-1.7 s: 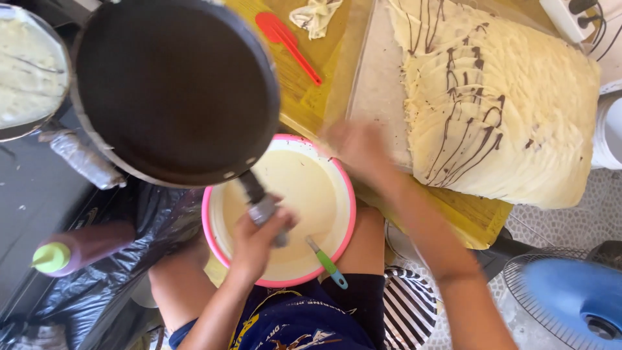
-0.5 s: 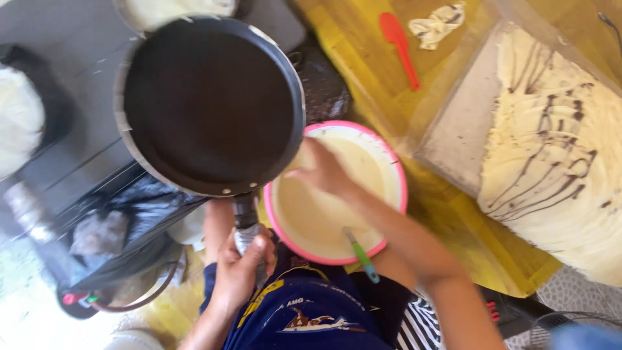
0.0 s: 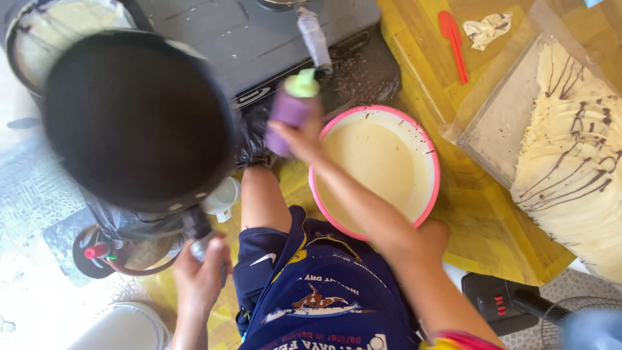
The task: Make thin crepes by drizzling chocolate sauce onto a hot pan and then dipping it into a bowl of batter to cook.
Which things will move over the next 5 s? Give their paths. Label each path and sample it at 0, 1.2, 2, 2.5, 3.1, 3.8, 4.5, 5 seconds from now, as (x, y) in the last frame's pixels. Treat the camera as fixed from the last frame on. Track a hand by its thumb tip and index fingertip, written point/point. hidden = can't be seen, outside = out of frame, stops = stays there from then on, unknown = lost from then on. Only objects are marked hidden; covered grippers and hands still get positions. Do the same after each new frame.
black crepe pan with wrapped handle: (138, 122) (307, 123) (329, 146) (359, 159) (357, 152) (375, 148) (388, 130) (410, 187)
purple squeeze bottle with green cap: (293, 114) (408, 148) (259, 110) stops
ladle with green handle: (392, 233) (392, 233) (383, 219) (396, 218) (435, 202) (432, 184) (437, 189) (442, 196)
left hand: (220, 242)/(226, 246) (300, 221)/(296, 232) (304, 236)/(287, 238) (328, 223)/(309, 236) (320, 214)/(295, 218) (338, 191)/(329, 207) (361, 209)/(358, 217) (373, 223)/(359, 236)
right hand: (271, 126)/(295, 99) (388, 169)/(418, 132) (371, 233)/(379, 211) (411, 235)/(414, 225) (472, 229)/(471, 223) (477, 237)/(474, 214) (489, 252)/(487, 229) (469, 246)/(476, 227)

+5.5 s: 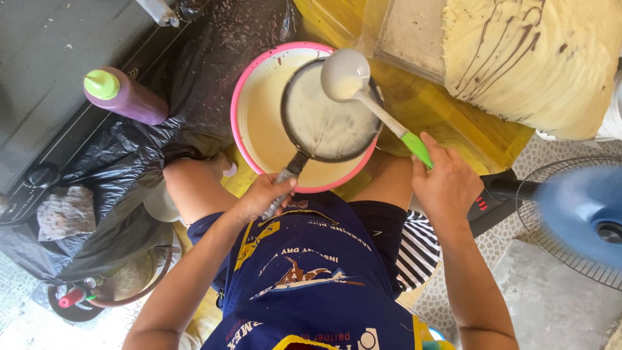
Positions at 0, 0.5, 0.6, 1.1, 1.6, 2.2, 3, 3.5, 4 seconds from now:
black crepe pan with wrapped handle: (331, 110) (330, 118) (330, 117) (310, 107) (310, 107) (280, 117) outside outside outside
ladle with green handle: (379, 112) (366, 110) (367, 107) (354, 163) (346, 166) (363, 175) stops
left hand: (297, 183)/(292, 194) (294, 183)/(289, 194) (294, 181)/(288, 192) (261, 165)/(232, 176) (254, 164)/(237, 176) (272, 179)/(261, 189) outside (258, 140)/(271, 172) (276, 156)/(283, 180)
right hand: (418, 160)/(426, 135) (394, 153)/(402, 132) (396, 151)/(406, 130) (373, 182)/(372, 171) (361, 181)/(358, 176) (181, 6)/(194, 2) (381, 26)/(358, 26) (504, 13)/(501, 10) (517, 16)/outside

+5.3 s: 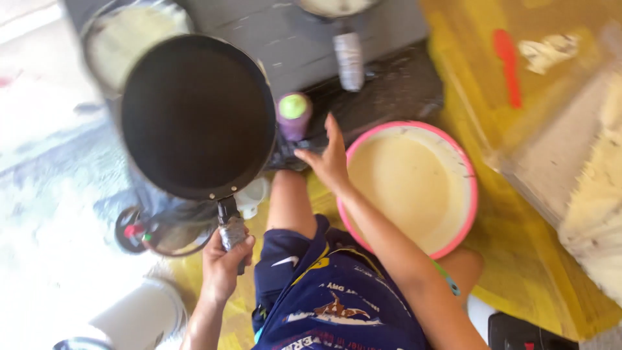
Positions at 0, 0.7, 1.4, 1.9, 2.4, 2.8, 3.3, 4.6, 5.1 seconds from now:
black crepe pan with wrapped handle: (198, 117) (350, 185) (351, 162) (234, 111) (405, 177) (421, 192) (398, 183) (403, 162) (429, 147)
purple squeeze bottle with green cap: (294, 117) (393, 232) (427, 198) (333, 105) (321, 108) stops
ladle with green handle: (446, 278) (446, 278) (446, 278) (446, 278) (446, 278) (446, 278) (422, 251) (479, 201) (475, 217)
left hand: (256, 238)/(248, 234) (318, 249)/(307, 262) (315, 238)/(309, 252) (253, 238)/(251, 253) (342, 259)/(325, 271) (359, 253)/(342, 269) (345, 241)/(324, 254) (354, 199)/(347, 218) (383, 224)/(375, 234)
right hand: (298, 153)/(329, 118) (386, 246)/(396, 213) (407, 209)/(435, 176) (326, 123)/(350, 91) (523, 258)/(524, 258) outside (437, 267)/(437, 268) (517, 273)/(523, 251) (533, 299)/(526, 277)

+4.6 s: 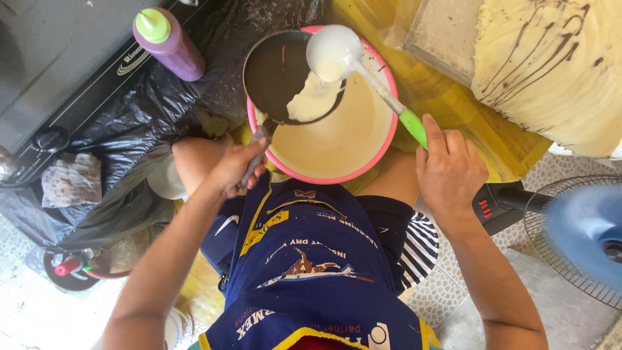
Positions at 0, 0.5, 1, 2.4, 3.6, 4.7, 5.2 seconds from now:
black crepe pan with wrapped handle: (294, 78) (311, 49) (338, 114) (327, 100) (308, 85) (308, 89) (314, 91)
ladle with green handle: (377, 87) (371, 105) (377, 116) (366, 136) (325, 160) (361, 102) (361, 158)
left hand: (264, 139)/(266, 161) (302, 152)/(300, 166) (308, 156)/(295, 174) (256, 153)/(246, 167) (263, 160)/(241, 170) (263, 164)/(243, 175) (267, 165)/(246, 176)
right hand: (431, 145)/(428, 121) (442, 162)/(429, 144) (413, 162)/(420, 141) (385, 156)/(389, 159) (352, 186)/(343, 170) (378, 131)/(374, 116) (380, 187)/(375, 172)

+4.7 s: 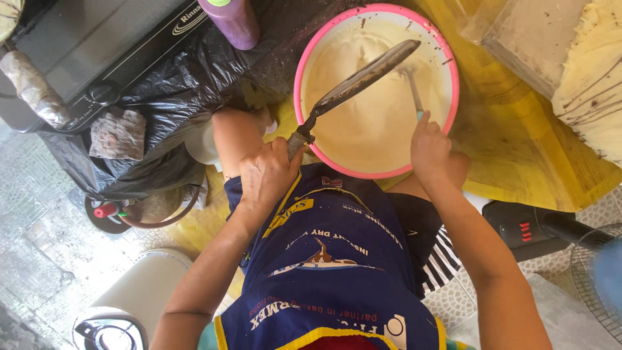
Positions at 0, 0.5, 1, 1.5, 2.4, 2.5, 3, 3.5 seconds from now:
ladle with green handle: (415, 95) (403, 156) (400, 132) (381, 86) (401, 151) (393, 141) (374, 89) (426, 119)
right hand: (428, 131)/(427, 113) (417, 191)/(415, 174) (410, 163)/(409, 148) (386, 118)/(390, 102) (427, 184)/(418, 167) (416, 173)/(409, 156) (388, 122)/(388, 107) (437, 153)/(436, 144)

